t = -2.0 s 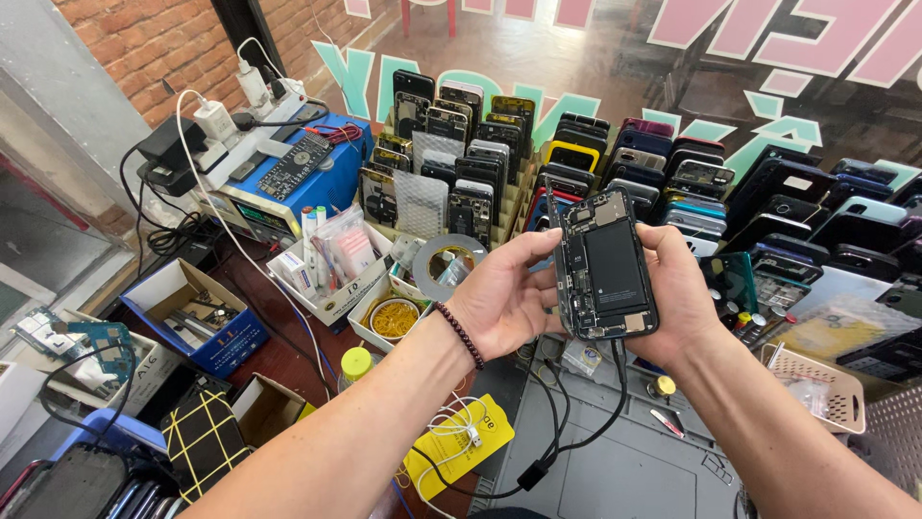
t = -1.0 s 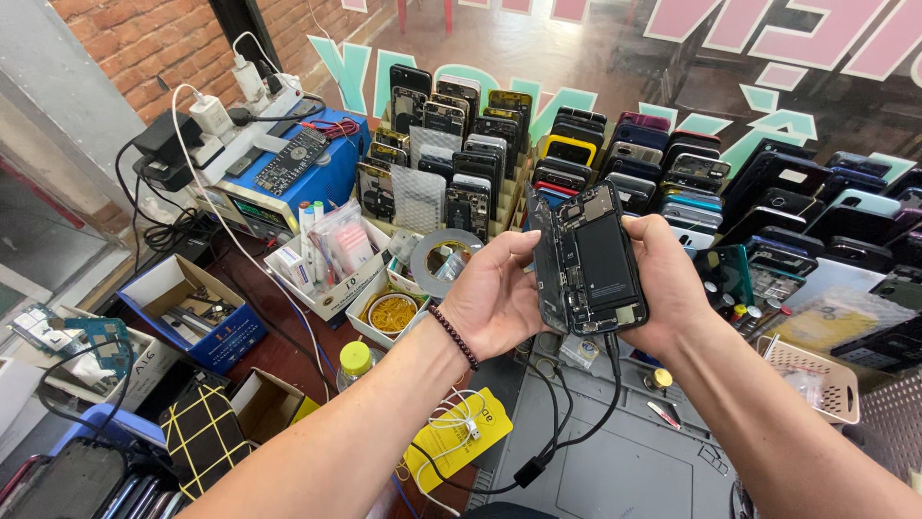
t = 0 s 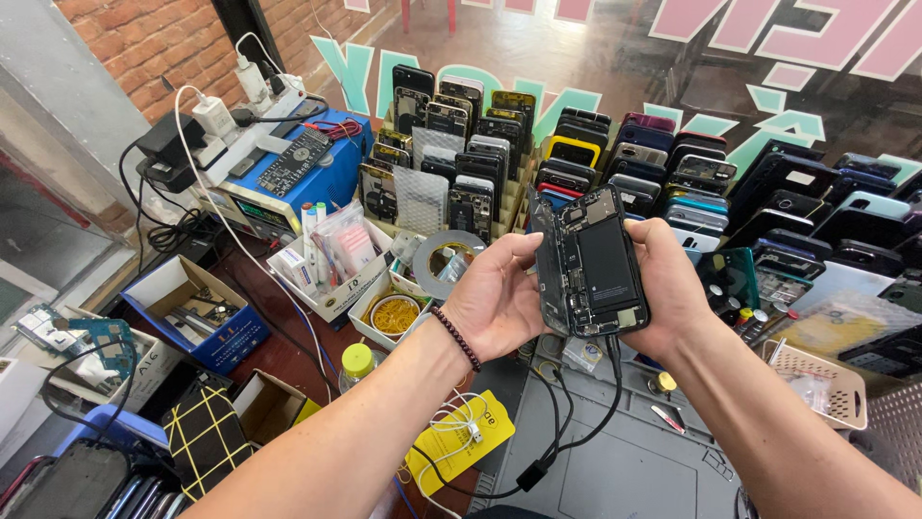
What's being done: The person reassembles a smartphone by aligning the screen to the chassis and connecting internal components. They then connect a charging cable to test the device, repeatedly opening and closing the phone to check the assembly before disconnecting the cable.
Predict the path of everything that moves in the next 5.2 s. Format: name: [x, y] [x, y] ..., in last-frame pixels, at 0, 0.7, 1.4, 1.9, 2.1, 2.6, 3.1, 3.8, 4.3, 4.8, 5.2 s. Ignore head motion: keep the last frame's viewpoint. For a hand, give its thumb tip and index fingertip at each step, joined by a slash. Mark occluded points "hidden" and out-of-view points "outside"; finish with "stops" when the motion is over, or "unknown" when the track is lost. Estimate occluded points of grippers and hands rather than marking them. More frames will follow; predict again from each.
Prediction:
black smartphone with loose screen: [592, 264] [582, 259] [585, 261] [583, 258] [581, 264] [586, 275] [590, 276] [591, 271] [586, 269] [572, 263] [565, 263]
black multi-head charging cable: [553, 453] [550, 453] [549, 455] [540, 454] [534, 449] [533, 451] [535, 448] [540, 442] [538, 446] [534, 439] [532, 439]
left hand: [533, 236]/[564, 243] [524, 233]/[555, 239] [526, 233]/[559, 240] [524, 225]/[556, 232] [529, 232]/[550, 241] [548, 238]/[561, 248] [555, 240]/[570, 245] [560, 232]/[575, 246] [550, 236]/[563, 245] [534, 227]/[549, 240] [525, 228]/[537, 238]
right hand: [624, 222]/[582, 227] [610, 217]/[569, 228] [617, 218]/[576, 230] [622, 223]/[577, 228] [619, 230]/[580, 240] [580, 293]/[595, 241] [576, 288]/[590, 248] [580, 284]/[594, 243] [571, 286]/[584, 242] [559, 277]/[569, 230] [554, 279]/[565, 232]

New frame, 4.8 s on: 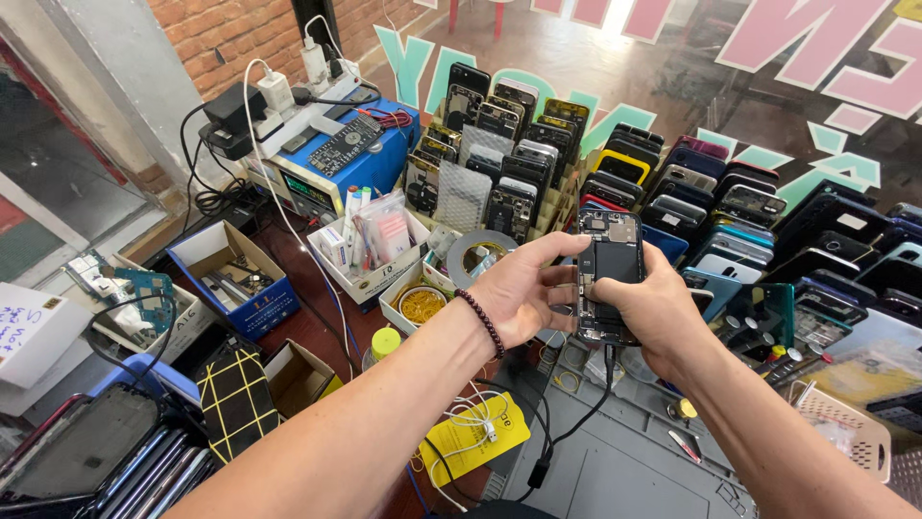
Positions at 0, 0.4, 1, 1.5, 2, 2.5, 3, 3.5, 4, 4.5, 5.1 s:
black smartphone with loose screen: [609, 277] [603, 276] [623, 283] [639, 303] [645, 308] [636, 307] [624, 312] [607, 313] [609, 310] [594, 309] [594, 305]
black multi-head charging cable: [552, 445] [550, 446] [559, 450] [575, 460] [586, 466] [569, 476] [556, 485] [547, 487] stops
left hand: [579, 237]/[589, 251] [570, 236]/[579, 248] [588, 245]/[602, 256] [611, 271]/[618, 281] [617, 276]/[626, 287] [603, 273]/[611, 284] [597, 275]/[602, 283] [575, 277]/[580, 283] [576, 274]/[584, 277] [567, 267]/[571, 281] [569, 270]/[575, 280]
right hand: [595, 289]/[608, 244] [590, 290]/[604, 246] [609, 301]/[629, 252] [621, 319]/[633, 271] [631, 321]/[639, 274] [623, 323]/[631, 276] [614, 319]/[623, 278] [616, 295]/[606, 288] [634, 279]/[618, 279] [659, 271]/[612, 282] [647, 266]/[604, 279]

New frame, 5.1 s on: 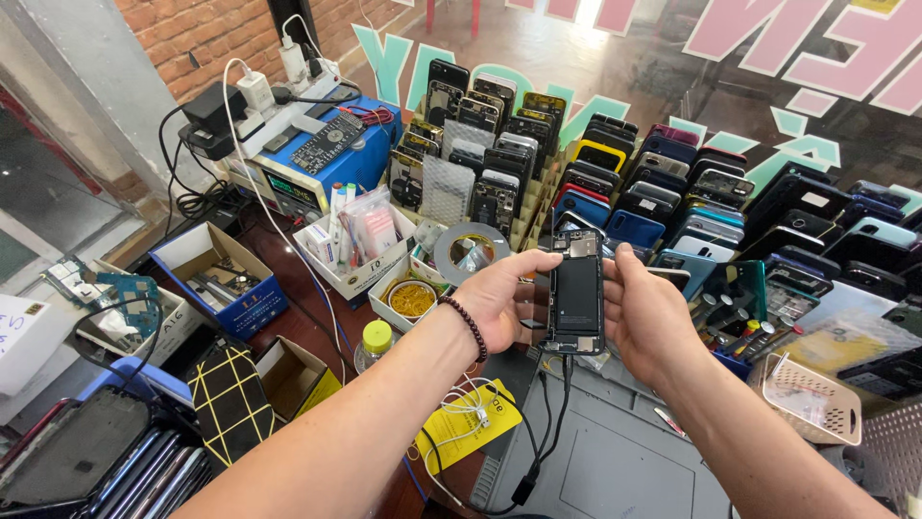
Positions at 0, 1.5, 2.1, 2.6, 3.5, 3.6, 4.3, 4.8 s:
black smartphone with loose screen: [578, 290] [557, 290] [560, 285] [560, 281] [560, 270] stops
black multi-head charging cable: [539, 461] [528, 462] [527, 459] [528, 459] [521, 453] stops
left hand: [552, 256]/[560, 266] [582, 297]/[547, 264] [531, 267]/[542, 255] [525, 263]/[533, 250] [594, 292]/[558, 252] [589, 294]/[546, 250] [587, 295]/[546, 250] [585, 296]/[538, 247]
right hand: [627, 249]/[586, 264] [584, 269]/[573, 264] [592, 268]/[576, 261] [590, 266]/[577, 256] [599, 250]/[575, 244] [596, 252]/[571, 244] stops

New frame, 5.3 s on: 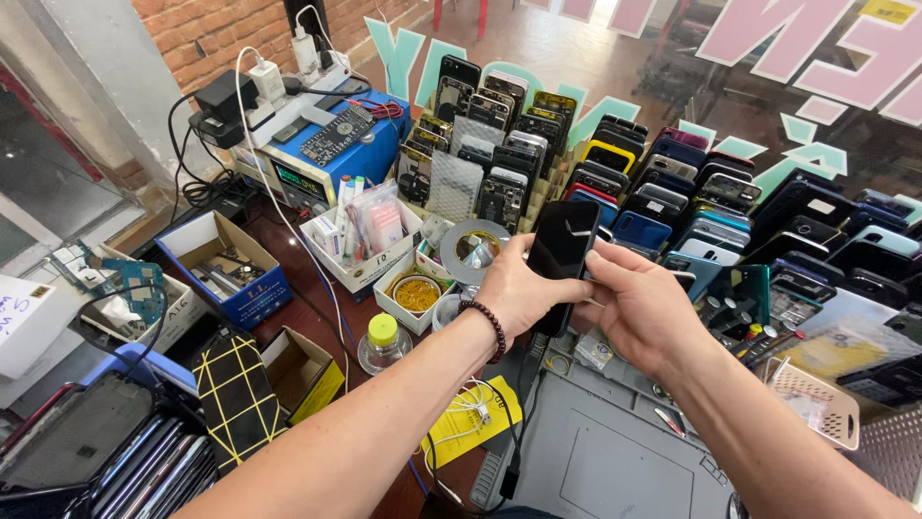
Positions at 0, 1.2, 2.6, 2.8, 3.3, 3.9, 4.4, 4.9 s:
black smartphone with loose screen: [560, 265] [539, 268] [513, 225] [495, 216] [493, 203] [512, 225] [523, 232] [532, 218]
black multi-head charging cable: [517, 450] [504, 445] [533, 393] [533, 391] [530, 379] [549, 401] [558, 403] [534, 415]
left hand: [590, 293]/[545, 243] [497, 225]/[569, 245] [456, 200]/[537, 209] [444, 193]/[516, 194] [468, 176]/[516, 179] [495, 201]/[533, 204] [476, 206]/[546, 217] [481, 180]/[562, 203]
right hand: [594, 253]/[576, 241] [580, 247]/[557, 238] [540, 300]/[551, 296] [539, 303]/[551, 300] [538, 275]/[523, 283] [544, 283]/[543, 290] [549, 289]/[548, 299] [583, 262]/[550, 275]

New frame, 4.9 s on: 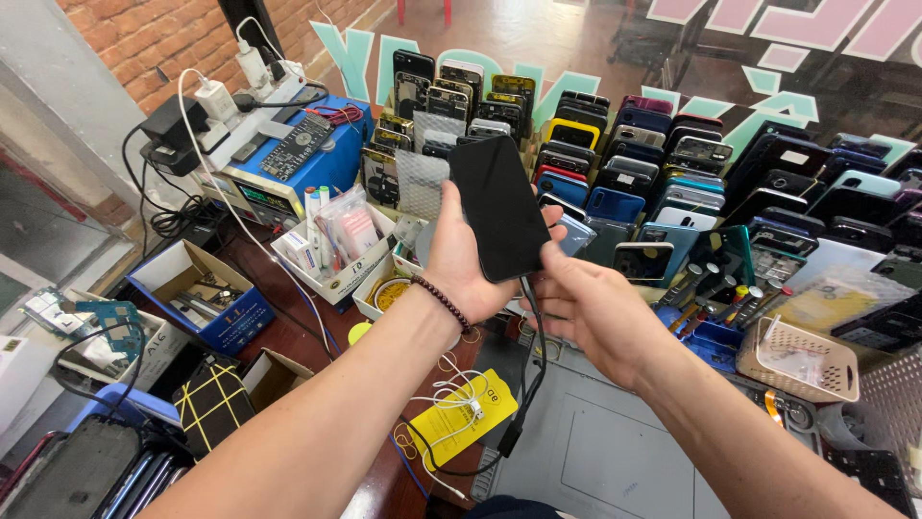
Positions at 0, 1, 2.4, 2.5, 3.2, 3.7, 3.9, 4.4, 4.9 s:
black smartphone with loose screen: [500, 208] [523, 251] [523, 257] [524, 256] [513, 249] [516, 253] [519, 253] [517, 258] [513, 262]
black multi-head charging cable: [524, 407] [521, 460] [522, 468] stops
left hand: [444, 175]/[528, 188] [496, 234]/[515, 218] [493, 246]/[503, 229] [493, 247]/[503, 229] [521, 240]/[528, 245] [521, 246]/[529, 246] [523, 248]/[532, 247] [521, 255]/[527, 255] [512, 256]/[521, 259]
right hand: [555, 247]/[525, 263] [560, 258]/[530, 251] [561, 266]/[531, 258] [563, 265]/[530, 257] [526, 265]/[509, 246] [529, 269]/[514, 243] [535, 268]/[518, 241] [536, 269]/[515, 248] [531, 271]/[513, 251]

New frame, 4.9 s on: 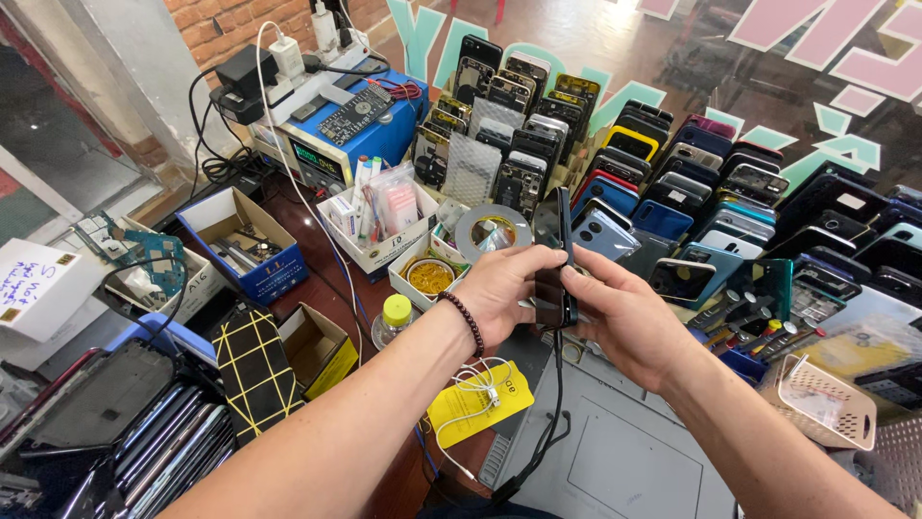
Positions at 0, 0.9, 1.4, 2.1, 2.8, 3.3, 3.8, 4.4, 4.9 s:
black smartphone with loose screen: [555, 259] [591, 266] [598, 264] [605, 258] [609, 259] [601, 262] [599, 264] [607, 273] [606, 275]
black multi-head charging cable: [532, 464] [549, 461] [554, 461] [560, 451] [562, 451] [557, 459] stops
left hand: [556, 253]/[562, 258] [568, 250]/[579, 262] [573, 249]/[584, 261] [578, 243]/[591, 251] [583, 247]/[596, 255] [610, 254]/[604, 255] [612, 257]/[603, 258] [579, 254]/[585, 257] [536, 213]/[586, 258]
right hand: [573, 271]/[555, 249] [609, 235]/[560, 249] [617, 229]/[562, 252] [624, 221]/[571, 244] [628, 226]/[576, 249] [628, 231]/[587, 246] [625, 233]/[581, 244] [637, 240]/[590, 248] [657, 234]/[585, 244]

